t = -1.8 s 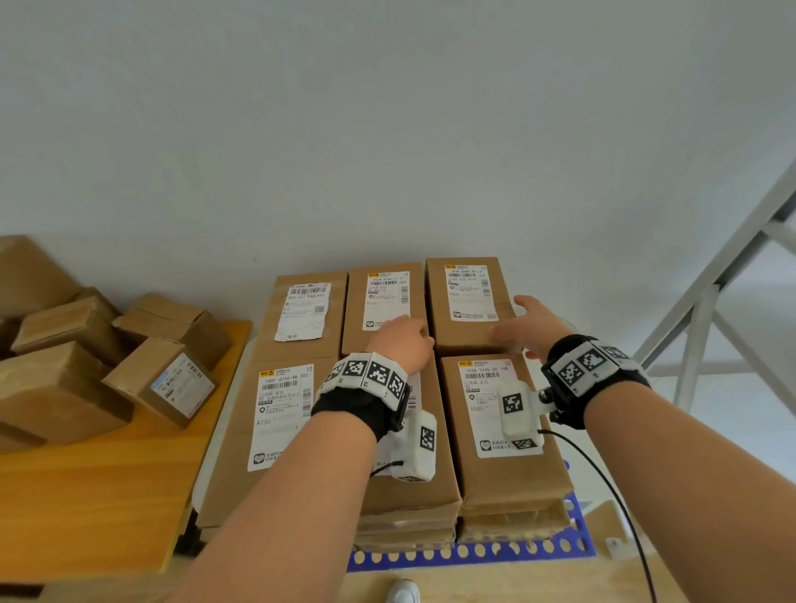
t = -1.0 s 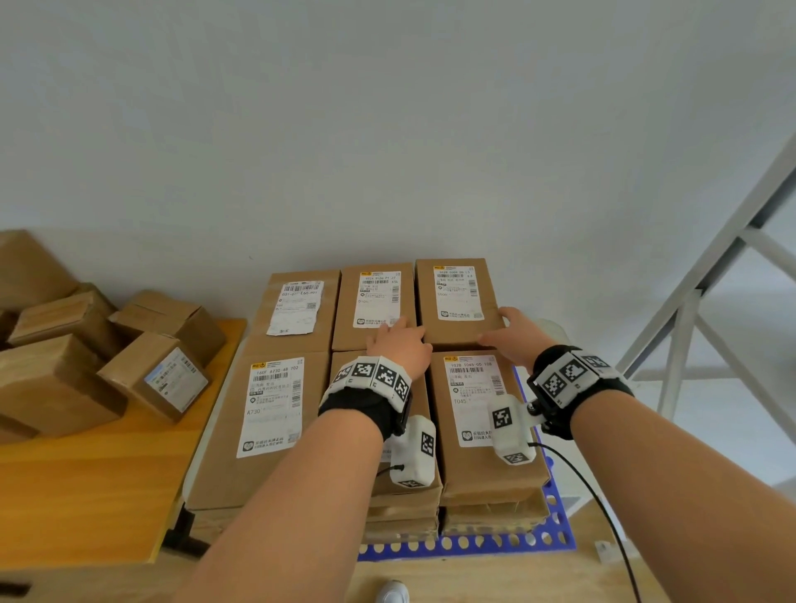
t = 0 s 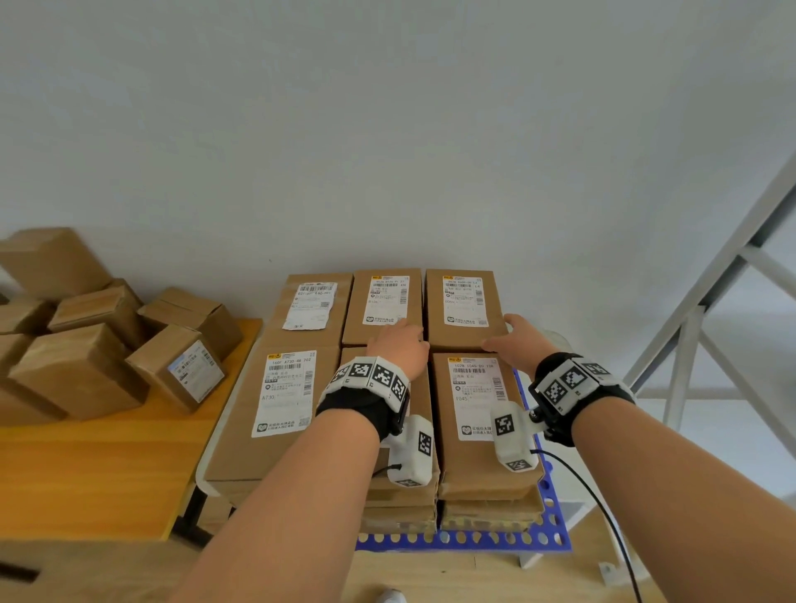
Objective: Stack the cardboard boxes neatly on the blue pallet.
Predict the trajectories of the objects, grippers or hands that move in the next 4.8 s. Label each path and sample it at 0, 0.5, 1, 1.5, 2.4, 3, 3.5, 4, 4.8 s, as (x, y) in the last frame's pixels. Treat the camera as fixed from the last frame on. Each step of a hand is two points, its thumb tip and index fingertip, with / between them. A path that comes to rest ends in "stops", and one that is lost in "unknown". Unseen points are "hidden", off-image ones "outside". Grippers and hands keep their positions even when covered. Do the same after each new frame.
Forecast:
cardboard box with yellow-marked label: (77, 370) (77, 370) (77, 370) (77, 370) (77, 368) (91, 435) (102, 439) (62, 399) (215, 274)
left hand: (423, 340)/(419, 330) (335, 335)/(339, 319) (98, 387)/(114, 377) outside outside outside/(13, 479) (16, 463)/(36, 474) outside (102, 293)/(131, 276)
right hand: (485, 344)/(496, 320) (392, 301)/(410, 269) (173, 326)/(205, 293) outside/(43, 359) (47, 366)/(75, 345) (57, 426)/(90, 440) (54, 455)/(90, 448) (8, 422)/(47, 405) (164, 293)/(193, 283)

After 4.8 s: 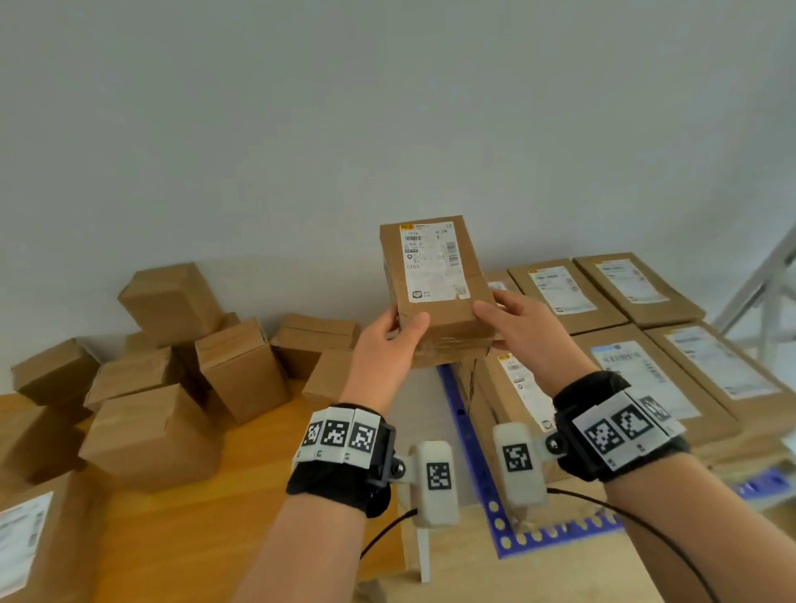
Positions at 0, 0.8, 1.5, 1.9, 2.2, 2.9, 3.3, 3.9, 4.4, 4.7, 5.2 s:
cardboard box with yellow-marked label: (435, 283) (504, 276) stops
cardboard box with blue-marked label: (152, 435) (152, 435) (152, 435) (152, 435) (152, 435) (152, 435) (161, 436) (178, 501) (194, 510) (186, 482) (215, 352)
left hand: (427, 308)/(421, 290) (511, 285)/(497, 279) (498, 279)/(468, 283) (392, 303)/(374, 297) (235, 367)/(229, 351) (101, 450)/(89, 426) (80, 470)/(94, 450) (98, 524)/(112, 546) (143, 544)/(142, 549) (135, 515)/(124, 516) (176, 394)/(161, 385)
right hand: (475, 300)/(471, 289) (544, 282)/(543, 278) (551, 262)/(555, 252) (475, 254)/(475, 232) (337, 304)/(344, 283) (140, 442)/(175, 405) (137, 457)/(174, 426) (177, 478)/(200, 524) (178, 534)/(213, 524) (174, 498)/(214, 491) (207, 376)/(256, 355)

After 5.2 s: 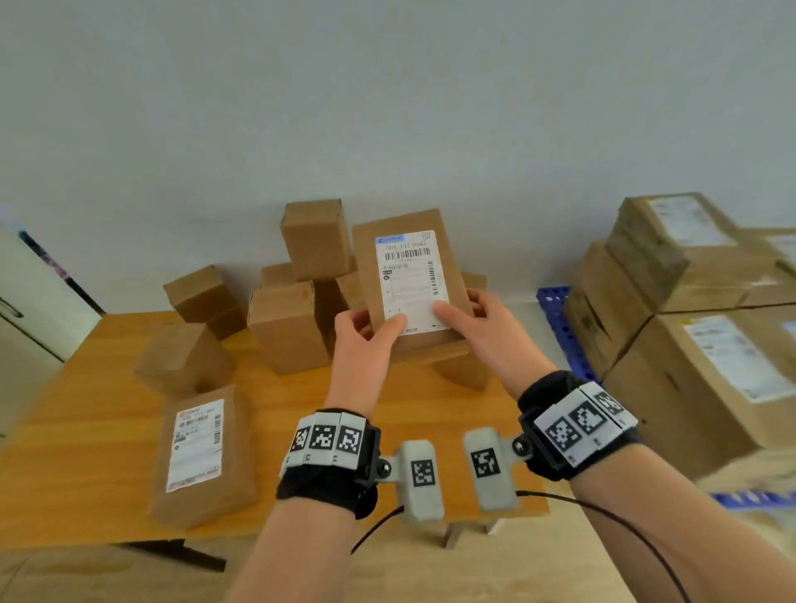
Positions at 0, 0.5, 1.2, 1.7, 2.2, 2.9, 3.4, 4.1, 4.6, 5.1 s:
cardboard box with blue-marked label: (412, 282) (603, 176) outside outside (777, 239) (772, 233) stops
left hand: (402, 315)/(374, 306) (619, 192)/(567, 181) outside (773, 241)/(737, 227) (772, 240)/(738, 227) (777, 218)/(735, 196) (576, 266)/(536, 249) (348, 337)/(330, 325) (280, 322)/(257, 310) (272, 327)/(245, 321)
right hand: (435, 300)/(456, 288) (669, 183)/(664, 171) outside outside outside outside (667, 216)/(664, 190) (411, 307)/(415, 291) (326, 308)/(331, 294) (310, 315)/(317, 303)

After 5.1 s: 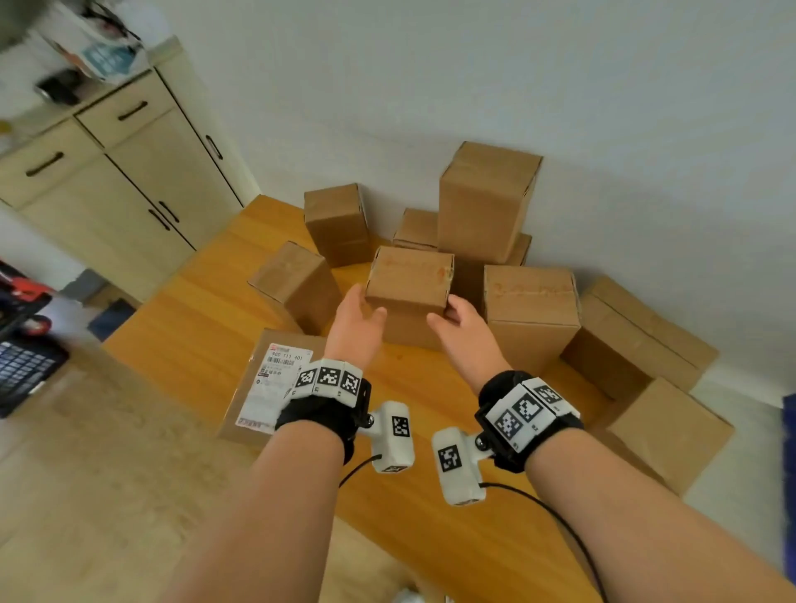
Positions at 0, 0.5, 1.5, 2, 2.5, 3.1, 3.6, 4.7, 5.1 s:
cardboard box with yellow-marked label: (408, 293) (413, 368) (435, 421) (558, 428) outside hidden hidden hidden hidden
left hand: (382, 306)/(358, 281) (362, 390)/(358, 396) (406, 480)/(390, 449) (513, 513)/(481, 430) unknown
right hand: (430, 312)/(446, 292) (438, 380)/(441, 405) (439, 467)/(455, 463) (591, 548)/(597, 509) unknown

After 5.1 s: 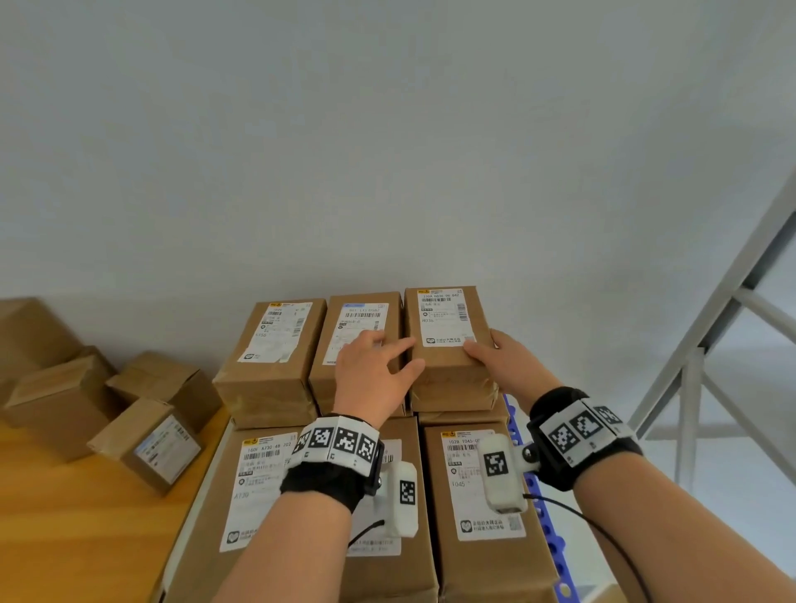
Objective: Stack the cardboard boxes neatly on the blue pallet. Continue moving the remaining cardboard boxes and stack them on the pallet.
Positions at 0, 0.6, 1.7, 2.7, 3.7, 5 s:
left hand: (421, 354)/(413, 330) (415, 353)/(410, 326) outside outside outside outside
right hand: (466, 338)/(467, 332) (464, 334)/(477, 305) outside outside outside outside

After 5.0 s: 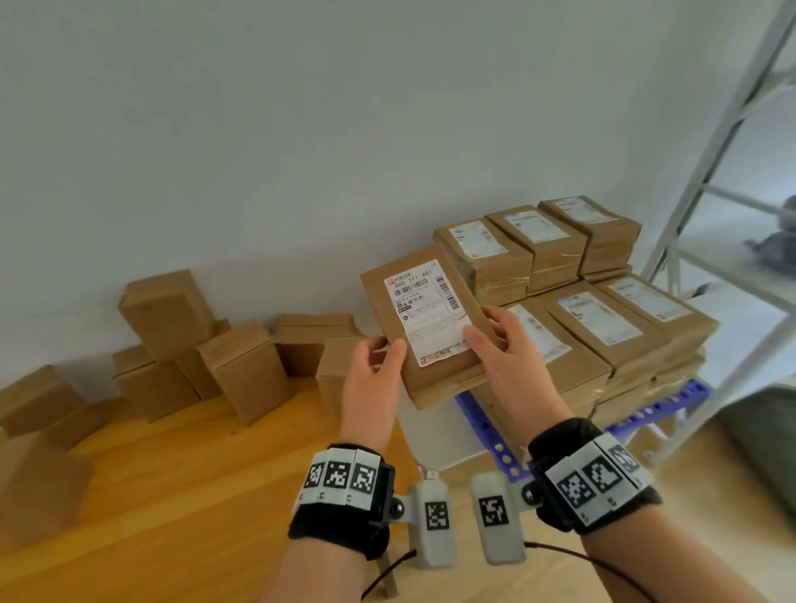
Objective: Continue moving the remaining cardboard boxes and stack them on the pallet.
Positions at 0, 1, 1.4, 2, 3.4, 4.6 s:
cardboard box with red-marked label: (429, 323) (571, 297) (576, 296) (582, 300) hidden hidden
cardboard box with red-marked label: (245, 369) (245, 369) (245, 369) (245, 369) (250, 365) (274, 453)
left hand: (401, 337)/(395, 335) (591, 310)/(555, 295) (593, 310)/(551, 300) (416, 342)/(380, 331) (205, 356)/(194, 354) (225, 454)/(229, 472)
right hand: (467, 326)/(474, 307) (597, 295)/(589, 290) (599, 290)/(598, 279) (496, 288)/(494, 267) (250, 339)/(269, 322) (267, 421)/(288, 423)

